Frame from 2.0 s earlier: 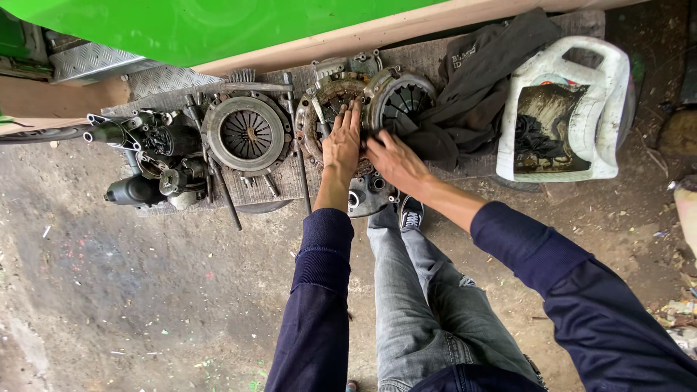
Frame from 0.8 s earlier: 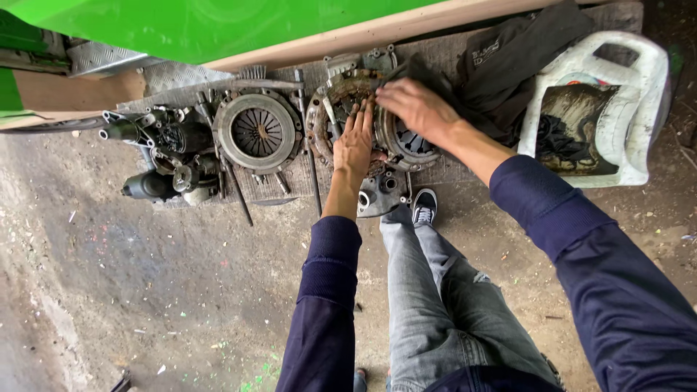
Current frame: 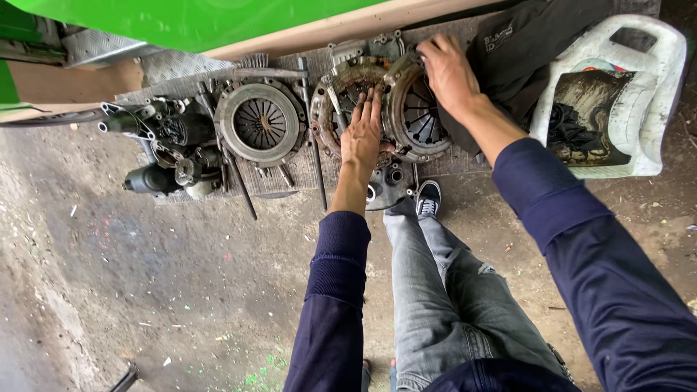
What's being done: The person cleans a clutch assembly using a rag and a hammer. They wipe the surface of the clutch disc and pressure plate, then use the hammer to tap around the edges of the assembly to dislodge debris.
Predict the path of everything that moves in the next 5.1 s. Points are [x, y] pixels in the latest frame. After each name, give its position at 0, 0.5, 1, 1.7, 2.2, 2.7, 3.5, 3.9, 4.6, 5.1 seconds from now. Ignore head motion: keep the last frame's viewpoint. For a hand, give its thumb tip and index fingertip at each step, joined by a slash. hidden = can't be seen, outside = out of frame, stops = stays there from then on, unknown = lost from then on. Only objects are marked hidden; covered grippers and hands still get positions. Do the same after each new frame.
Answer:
dark gray rag: [512, 68] [502, 86] [504, 109] [500, 127] [503, 130] [507, 135] [514, 132] [509, 135] [523, 129] [519, 124]
left hand: [388, 152]/[372, 87] [389, 156]/[375, 90] [389, 157]/[377, 88] [379, 156]/[379, 91] [382, 146]/[379, 91] [363, 133]/[383, 90] [396, 156]/[391, 90] [395, 157]/[393, 93] stops
right hand: [425, 66]/[418, 56] [419, 92]/[409, 76] [449, 171]/[428, 148] [426, 176]/[408, 153] [440, 189]/[418, 167] [427, 184]/[414, 161] [472, 170]/[477, 163] [466, 187]/[471, 177] [478, 166]/[489, 159] [478, 177]/[486, 167]

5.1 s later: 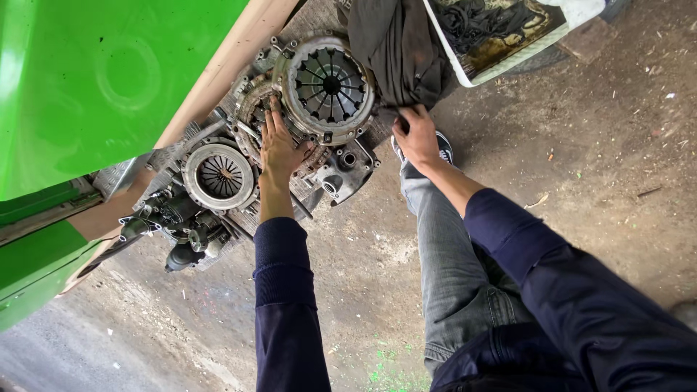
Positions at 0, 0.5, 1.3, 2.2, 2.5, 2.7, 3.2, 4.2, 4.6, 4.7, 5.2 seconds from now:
silver clutch pressure plate: [328, 86] [328, 86] [328, 86] [328, 86] [333, 82] [337, 80] [339, 67] [360, 67] [384, 82] [388, 86] [389, 89]
dark gray rag: [397, 54] [403, 60] [381, 33] [335, 52] [339, 53] [330, 40] [306, 25] [311, 20] [320, 18] [322, 21] [324, 23]
left hand: [312, 147]/[271, 104] [316, 143]/[276, 98] [309, 147]/[272, 108] [267, 107]/[265, 122] [271, 99]/[274, 107] [285, 97]/[283, 98] [303, 84]/[312, 86] [298, 79]/[319, 84] [318, 66]/[346, 84] [320, 70]/[350, 88] [333, 70]/[353, 87]
right hand: [394, 124]/[395, 111] [369, 146]/[370, 129] [394, 124]/[396, 112] [389, 133]/[397, 114] [391, 126]/[398, 109] [361, 113]/[369, 90] [311, 121]/[297, 102] [337, 139]/[346, 98] [370, 145]/[386, 106] [379, 149]/[393, 111] [377, 155]/[386, 122]

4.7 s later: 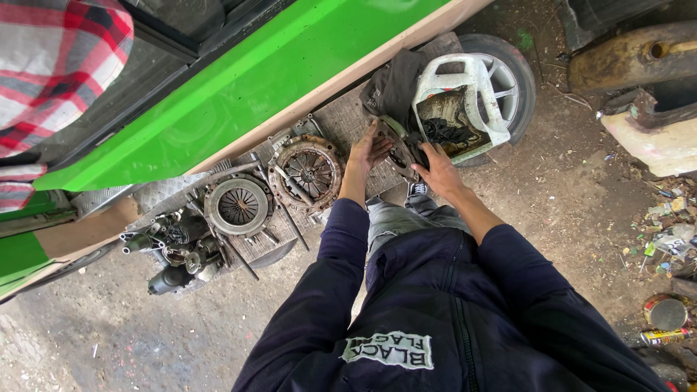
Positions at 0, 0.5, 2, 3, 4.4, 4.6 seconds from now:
silver clutch pressure plate: [397, 147] [398, 149] [365, 126] [371, 127] [374, 120] [376, 126]
dark gray rag: [392, 91] [394, 92] [393, 89] [397, 90] [389, 67] [389, 72]
left hand: [375, 120]/[384, 137] [381, 123]/[385, 138] [366, 130]/[366, 130] [381, 140]/[375, 136] [365, 123]/[363, 129] [367, 132]/[364, 142]
right hand: [411, 167]/[421, 146] [409, 171]/[417, 151] [393, 137]/[395, 118] [393, 154]/[397, 138] [375, 111]/[372, 101] [371, 98]/[370, 91]

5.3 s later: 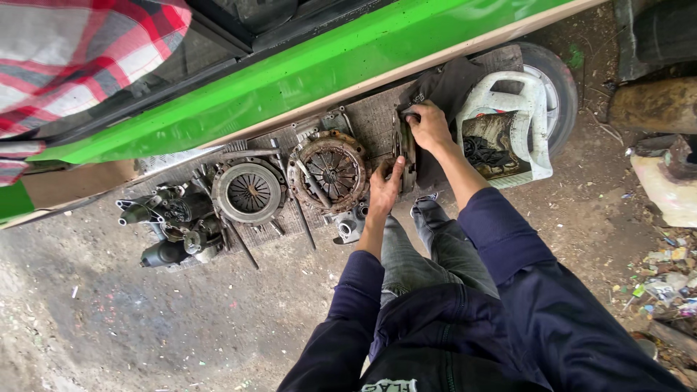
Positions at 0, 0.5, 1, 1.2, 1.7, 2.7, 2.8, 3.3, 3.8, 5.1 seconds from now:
silver clutch pressure plate: [403, 147] [399, 151] [389, 150] [395, 152] [397, 160] [383, 175] [385, 179] [390, 170] [391, 159] [391, 159]
dark gray rag: [441, 96] [441, 104] [430, 103] [433, 116] [428, 114] [424, 127] [425, 132] [416, 131] [427, 128] [428, 118]
left hand: [400, 157]/[399, 161] [394, 159]/[388, 162] [396, 166]/[394, 167] [400, 169]/[397, 171] [405, 177]/[399, 176] [373, 182]/[381, 182] [374, 183]/[381, 182] [394, 175]/[395, 178] [394, 175]/[387, 166] [390, 174]/[385, 164]
right hand: [407, 117]/[408, 110] [407, 135]/[406, 128] [403, 156]/[402, 149] [411, 178]/[413, 169] [407, 159]/[428, 154] [381, 207]/[403, 185] [382, 209]/[404, 186] [397, 200]/[414, 182] [398, 199]/[412, 177] [408, 139]/[407, 130]

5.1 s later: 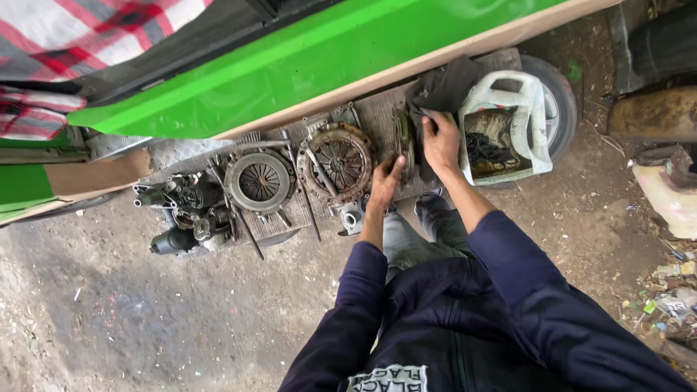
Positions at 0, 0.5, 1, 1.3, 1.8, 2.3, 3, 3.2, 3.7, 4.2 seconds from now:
silver clutch pressure plate: [403, 142] [398, 135] [406, 143] [396, 138] [401, 141] [384, 137] [394, 133] [395, 135] [400, 140] [390, 140]
dark gray rag: [441, 96] [435, 99] [444, 96] [437, 99] [439, 90] [439, 111] [442, 103] [441, 110] [442, 112] [432, 116]
left hand: [403, 155]/[396, 149] [409, 153]/[403, 147] [408, 159]/[401, 152] [404, 159]/[398, 153] [398, 155]/[391, 150] [380, 148]/[381, 148] [394, 150]/[393, 147] [394, 146]/[399, 145] [396, 147]/[393, 145] [385, 144]/[385, 142]
right hand: [422, 117]/[421, 109] [412, 149]/[409, 139] [417, 121]/[414, 112] [407, 151]/[405, 139] [408, 117]/[413, 106] [403, 166]/[405, 156] [404, 144]/[408, 132] [408, 169]/[408, 155] [427, 153]/[431, 142] [411, 187]/[410, 183]

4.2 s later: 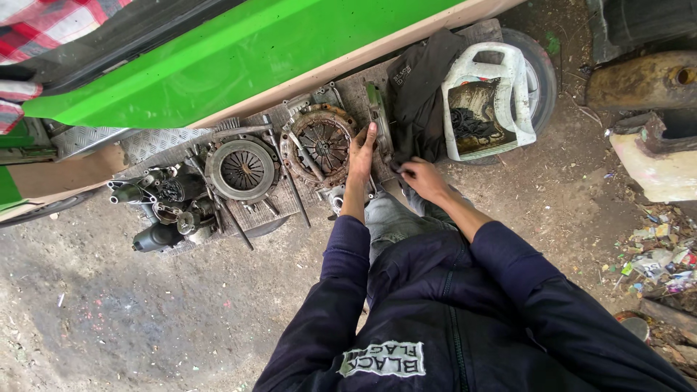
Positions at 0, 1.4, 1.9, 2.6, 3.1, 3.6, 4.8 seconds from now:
silver clutch pressure plate: [379, 123] [392, 140] [385, 142] [390, 149] [399, 153] [395, 144] [389, 160]
dark gray rag: [419, 96] [426, 87] [426, 82] [429, 81] [431, 80] [425, 97] [423, 92]
left hand: [374, 127]/[374, 126] [391, 147]/[389, 150] [379, 153]/[379, 156] [402, 162]/[400, 161] [401, 162]/[394, 160] [397, 139]/[392, 146] [396, 191]/[385, 177]
right hand: [403, 170]/[401, 165] [392, 166]/[409, 152] [420, 126]/[425, 119] [401, 146]/[401, 143] [400, 123]/[398, 122] [434, 148]/[439, 143] [397, 150]/[394, 147]

